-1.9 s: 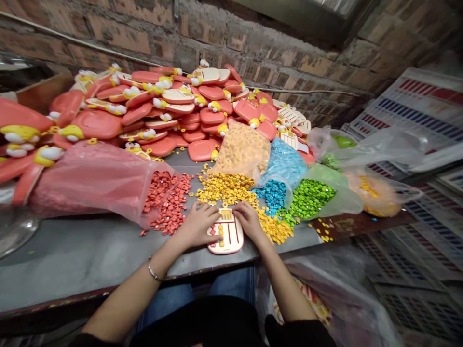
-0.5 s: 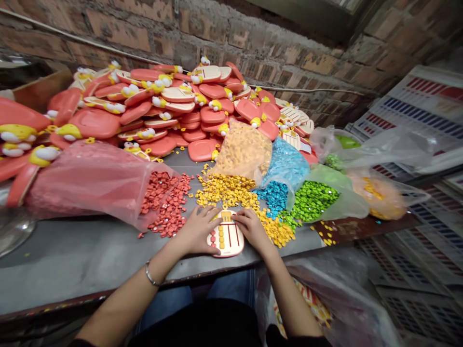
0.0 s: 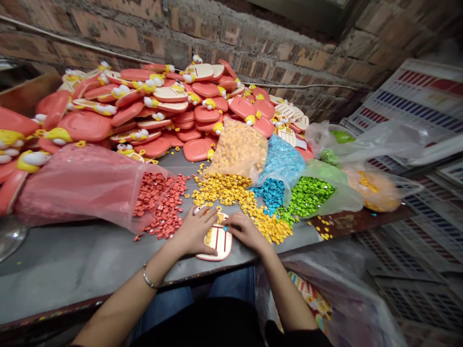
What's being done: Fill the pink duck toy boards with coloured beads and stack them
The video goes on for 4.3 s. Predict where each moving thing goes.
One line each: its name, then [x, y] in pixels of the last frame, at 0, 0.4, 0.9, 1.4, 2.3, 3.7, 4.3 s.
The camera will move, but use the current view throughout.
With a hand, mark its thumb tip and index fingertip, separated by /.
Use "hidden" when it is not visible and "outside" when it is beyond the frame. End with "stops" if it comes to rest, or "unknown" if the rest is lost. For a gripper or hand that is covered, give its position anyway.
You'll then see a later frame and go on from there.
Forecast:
pink duck toy board with cream slotted face: [216, 239] [213, 238] [220, 231] stops
small blue bead: [226, 228] [215, 245] [223, 243] stops
small blue bead: hidden hidden hidden [246, 202] [227, 211] [223, 238] [223, 238]
small blue bead: hidden hidden hidden hidden hidden [253, 198] [218, 207]
right hand: [227, 227]/[221, 224] [217, 244]/[213, 242] [266, 206]/[262, 208] [249, 209]/[244, 203] [229, 214]/[227, 218] [261, 200]/[258, 198] [228, 212]/[225, 216]

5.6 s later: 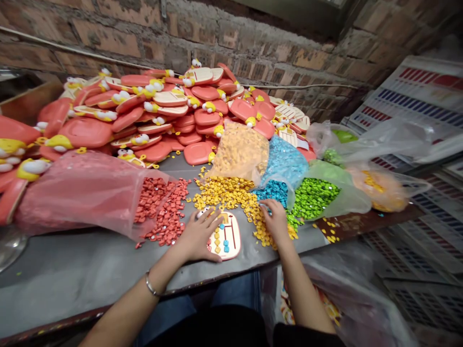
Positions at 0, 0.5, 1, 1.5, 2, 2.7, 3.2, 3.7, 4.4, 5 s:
small blue bead: [261, 204] [240, 209] [231, 225] [230, 224] [230, 223] [225, 231] stops
small green bead: hidden hidden hidden hidden hidden [279, 217] [247, 216] [233, 227] [234, 242] [234, 242]
small green bead: hidden hidden hidden hidden hidden hidden hidden hidden [298, 204] [230, 213]
left hand: [222, 264]/[225, 218] [221, 264]/[224, 224] [221, 263]/[225, 224] [220, 263]/[226, 225] [217, 265]/[225, 223] [218, 263]/[224, 225] [218, 262]/[227, 228] [218, 261]/[224, 224] stops
right hand: [260, 206]/[255, 206] [241, 214]/[237, 215] [233, 225]/[231, 227] [233, 225]/[230, 224] [232, 227]/[229, 226] [274, 219]/[270, 217] [247, 216]/[244, 214] [232, 228]/[230, 232] [295, 205]/[293, 202] [232, 214]/[226, 212]

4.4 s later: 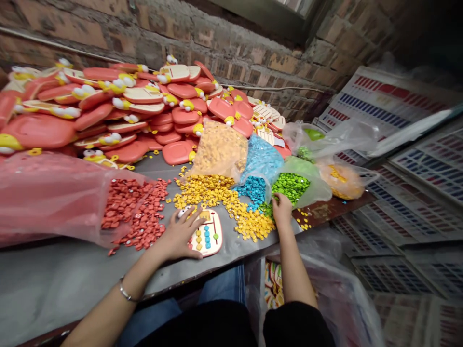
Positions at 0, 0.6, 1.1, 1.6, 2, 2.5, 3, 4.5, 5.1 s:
small green bead: [274, 197] [210, 210] [216, 210] [211, 215] [214, 235] stops
right hand: [273, 198]/[270, 195] [213, 211]/[207, 210] [216, 210]/[212, 211] [213, 215]/[208, 217] [216, 218]/[210, 215] [213, 223]/[209, 221] [209, 215]/[206, 206] [225, 220]/[221, 224] [224, 220]/[222, 223]

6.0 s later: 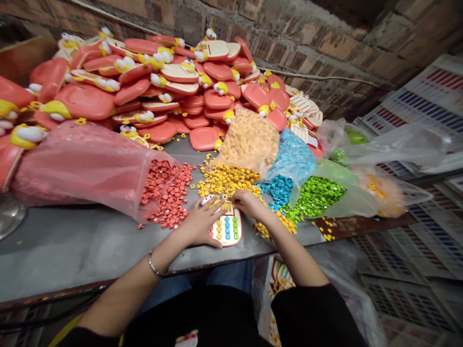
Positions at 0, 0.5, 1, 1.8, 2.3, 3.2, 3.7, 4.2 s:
pink duck toy board with cream slotted face: [225, 224] [225, 224] [225, 223] [233, 234] hidden hidden hidden hidden
small blue bead: [227, 231] [227, 231] [227, 231] [230, 241] hidden hidden hidden hidden
small blue bead: [227, 226] [227, 226] [227, 226] [232, 235] hidden hidden hidden hidden
small blue bead: [227, 220] [227, 220] [227, 220] [233, 230] hidden hidden hidden hidden
small green bead: [236, 236] [236, 236] [236, 236] [237, 249] hidden hidden hidden hidden
small green bead: [236, 230] [236, 230] [236, 230] [239, 243] hidden hidden hidden hidden
right hand: [234, 205]/[231, 207] [235, 208]/[232, 204] [233, 201]/[232, 204] [246, 216]/[243, 212] unknown

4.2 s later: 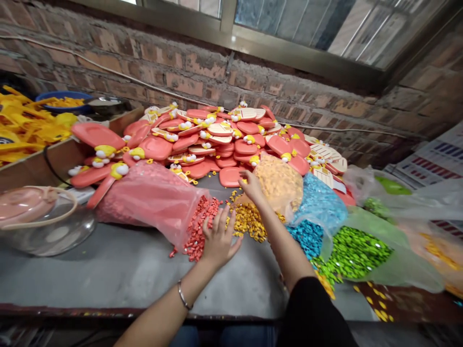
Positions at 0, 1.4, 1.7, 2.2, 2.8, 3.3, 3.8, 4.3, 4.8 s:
pink duck toy board with cream slotted face: [232, 176] [249, 271] stops
small red bead: hidden hidden [217, 208] [260, 242] [249, 259] [234, 278] [237, 281] stops
small red bead: hidden hidden hidden hidden hidden hidden hidden [226, 200] [258, 234]
left hand: [242, 235]/[235, 211] [250, 257]/[244, 258] [242, 252]/[239, 246] [243, 301]/[246, 252] [238, 297]/[246, 247] stops
right hand: [238, 181]/[238, 174] [227, 225]/[224, 223] [217, 210]/[213, 209] [260, 243]/[259, 244] [250, 262]/[250, 256] [236, 281]/[237, 273] [227, 200]/[227, 201] [228, 199]/[224, 200] [262, 234]/[257, 233]

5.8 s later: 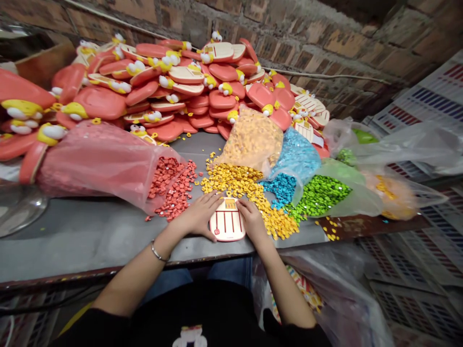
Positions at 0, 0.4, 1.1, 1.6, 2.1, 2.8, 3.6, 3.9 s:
small red bead: [237, 203] [237, 205] [226, 213] [226, 213] [226, 212] [223, 214] [217, 216] [217, 224]
right hand: [239, 209]/[233, 203] [240, 210]/[234, 209] [227, 213]/[221, 214] [229, 216]/[224, 212] [226, 231]/[229, 210] [220, 225]/[218, 215] [218, 221]/[214, 211] [220, 225]/[214, 220]

